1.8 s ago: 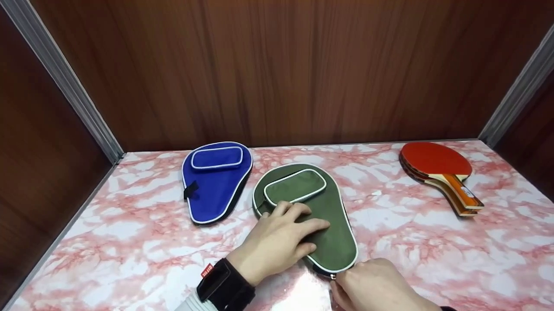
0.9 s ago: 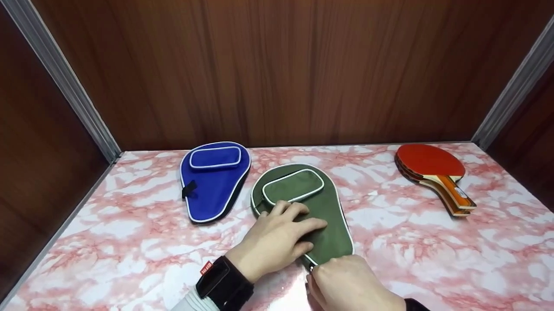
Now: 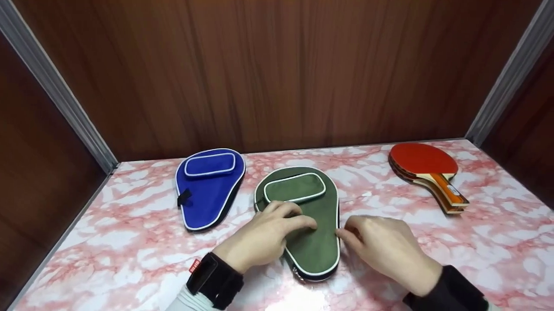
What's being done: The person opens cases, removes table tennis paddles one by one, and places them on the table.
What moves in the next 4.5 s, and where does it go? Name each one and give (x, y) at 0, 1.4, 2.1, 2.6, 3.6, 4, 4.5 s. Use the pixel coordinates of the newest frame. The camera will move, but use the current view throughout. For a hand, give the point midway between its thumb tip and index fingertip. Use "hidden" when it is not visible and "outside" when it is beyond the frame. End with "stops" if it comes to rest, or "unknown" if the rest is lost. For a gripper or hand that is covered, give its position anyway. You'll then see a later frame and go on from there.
green paddle case: (303, 214) (278, 205) (274, 203) (268, 202) (253, 209) stops
red paddle with blue striped handle: hidden hidden (301, 198) (301, 198) (288, 196) (285, 198) (292, 196)
left hand: (303, 225) (291, 216) (286, 222) (262, 221) (248, 230) stops
right hand: (348, 232) (330, 195) (328, 206) (309, 214) (299, 234) (301, 233) (320, 220)

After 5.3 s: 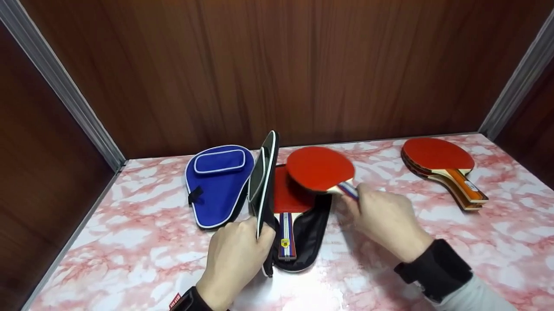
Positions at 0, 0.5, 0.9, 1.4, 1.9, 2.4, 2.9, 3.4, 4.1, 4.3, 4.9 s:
red paddle with blue striped handle: (327, 175) (366, 162) (375, 163) (369, 169) (368, 172) (372, 174) (369, 180) stops
right hand: (358, 198) (387, 180) (392, 184) (386, 192) (382, 199) (383, 202) (384, 192) (321, 208) (293, 229) (292, 229) (299, 230)

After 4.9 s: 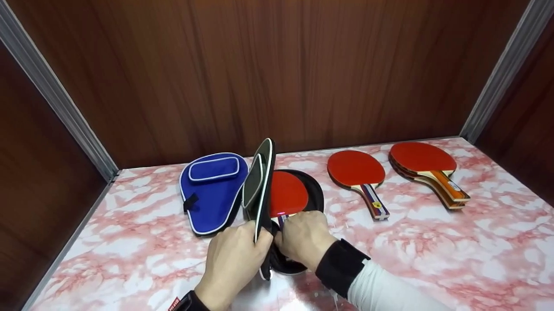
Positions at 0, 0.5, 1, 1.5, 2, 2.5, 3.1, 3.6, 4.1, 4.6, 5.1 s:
green paddle case: (265, 210) (267, 211) (270, 213) (277, 214) (279, 213) stops
red paddle with blue striped handle: (284, 202) (286, 201) (292, 196) (303, 188) (349, 165) (362, 169) stops
right hand: (294, 233) (300, 229) (315, 210) (331, 206) (371, 183) (381, 188) (375, 191) (378, 198) (379, 200) (378, 202) (373, 192)

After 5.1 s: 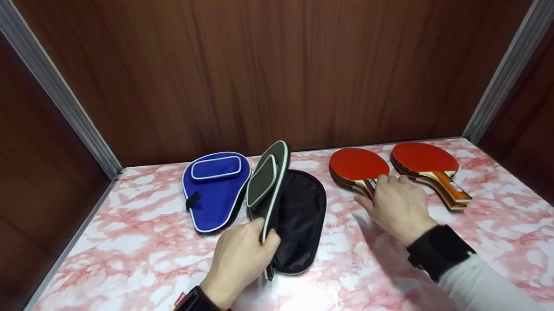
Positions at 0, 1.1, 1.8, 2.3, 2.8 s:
green paddle case: (282, 213) (291, 215) (292, 217) (294, 198) (293, 183)
left hand: (272, 235) (313, 239) (299, 261) (301, 237) (298, 218)
right hand: (374, 192) (340, 200) (311, 247) (314, 227) (313, 210)

